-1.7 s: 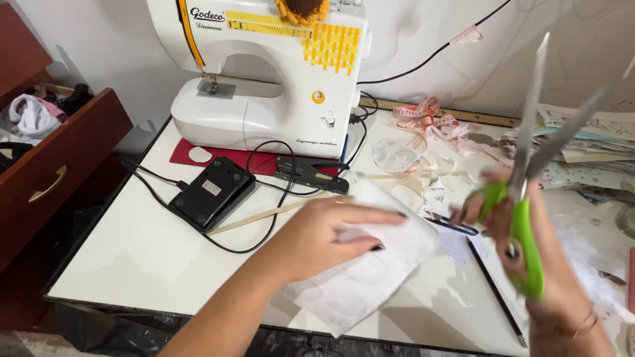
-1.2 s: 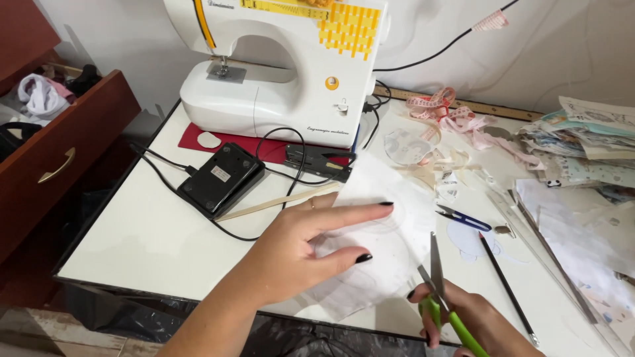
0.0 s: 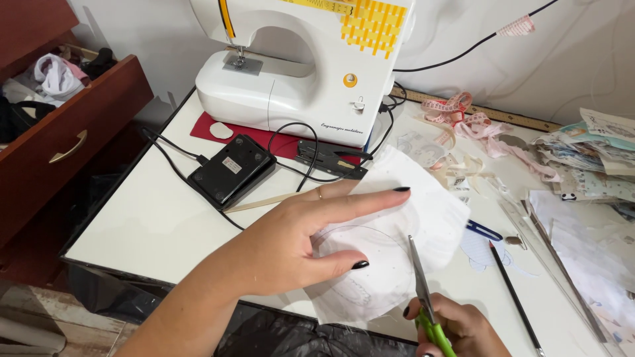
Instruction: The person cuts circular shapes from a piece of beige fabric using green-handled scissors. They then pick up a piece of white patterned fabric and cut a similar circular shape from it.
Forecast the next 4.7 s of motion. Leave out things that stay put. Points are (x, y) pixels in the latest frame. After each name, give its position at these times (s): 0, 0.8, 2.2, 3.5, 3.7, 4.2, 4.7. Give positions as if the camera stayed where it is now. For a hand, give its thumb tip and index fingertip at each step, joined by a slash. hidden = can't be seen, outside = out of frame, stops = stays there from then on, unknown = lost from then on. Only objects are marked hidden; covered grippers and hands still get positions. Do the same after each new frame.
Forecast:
green-handled scissors: (428, 312) (421, 316) (431, 318) (549, 224) (512, 285) (449, 324) (446, 323)
white patterned fabric piece: (385, 243) (369, 269) (380, 309) (447, 241) (405, 251) (399, 264) (386, 261)
left hand: (355, 257)/(402, 198) (345, 280)/(419, 209) (399, 304)/(469, 274) (424, 266)/(454, 242) (393, 255)/(429, 220) (385, 273)/(438, 231) (375, 270)/(429, 227)
right hand: (412, 343)/(408, 320) (409, 351)/(406, 327) (439, 347)/(415, 326) (502, 250)/(504, 212) (494, 308)/(467, 291) outside/(427, 332) outside/(437, 340)

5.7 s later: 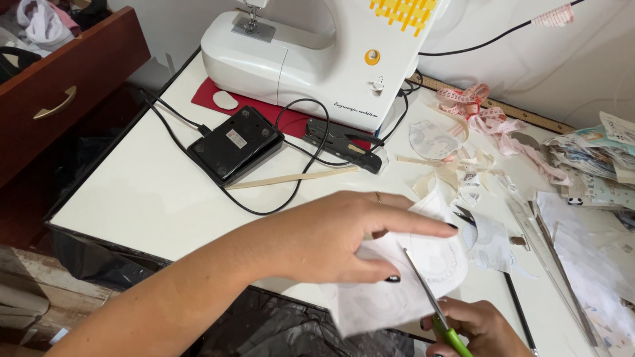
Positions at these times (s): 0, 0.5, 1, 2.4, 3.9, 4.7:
green-handled scissors: (443, 319) (485, 319) (526, 319) (409, 300) (408, 311) (406, 312)
white patterned fabric piece: (395, 270) (408, 307) (485, 321) (376, 256) (372, 255) (369, 255)
rainbow-print fabric offcut: hidden (466, 278) (549, 268) (501, 268) stops
left hand: (390, 268)/(453, 232) (416, 283)/(475, 258) (498, 281)/(557, 257) (366, 258)/(364, 247) (369, 268)/(356, 235) (365, 267)/(351, 227)

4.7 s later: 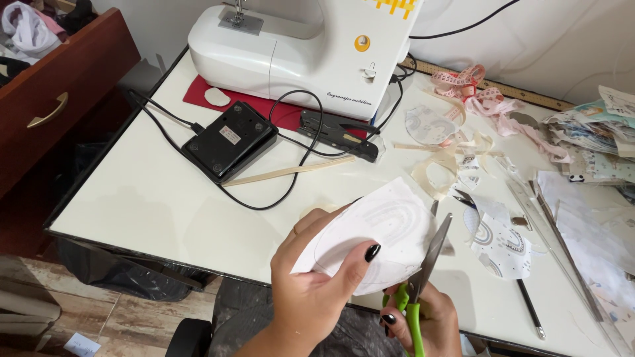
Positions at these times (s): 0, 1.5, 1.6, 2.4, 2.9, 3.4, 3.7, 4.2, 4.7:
green-handled scissors: (413, 295) (404, 295) (404, 293) (417, 283) (415, 285) (419, 285) (417, 282) (413, 285) (410, 286)
white patterned fabric piece: (372, 238) (380, 222) (381, 222) (386, 230) (384, 231) (387, 238) stops
left hand: (369, 250)/(352, 212) (352, 240)/(368, 256) (348, 235)/(371, 268) (377, 253)/(364, 214) (375, 250)/(363, 216) (380, 259)/(368, 227) (380, 259)/(368, 226) (372, 253)/(362, 220) (364, 247)/(356, 216)
right hand: (384, 309)/(388, 299) (376, 314)/(376, 298) (375, 313)/(375, 295) (393, 318)/(379, 270) (391, 323)/(376, 266) (394, 316)/(380, 272) (390, 312)/(382, 278) (385, 306)/(382, 301) (383, 307)/(384, 295)

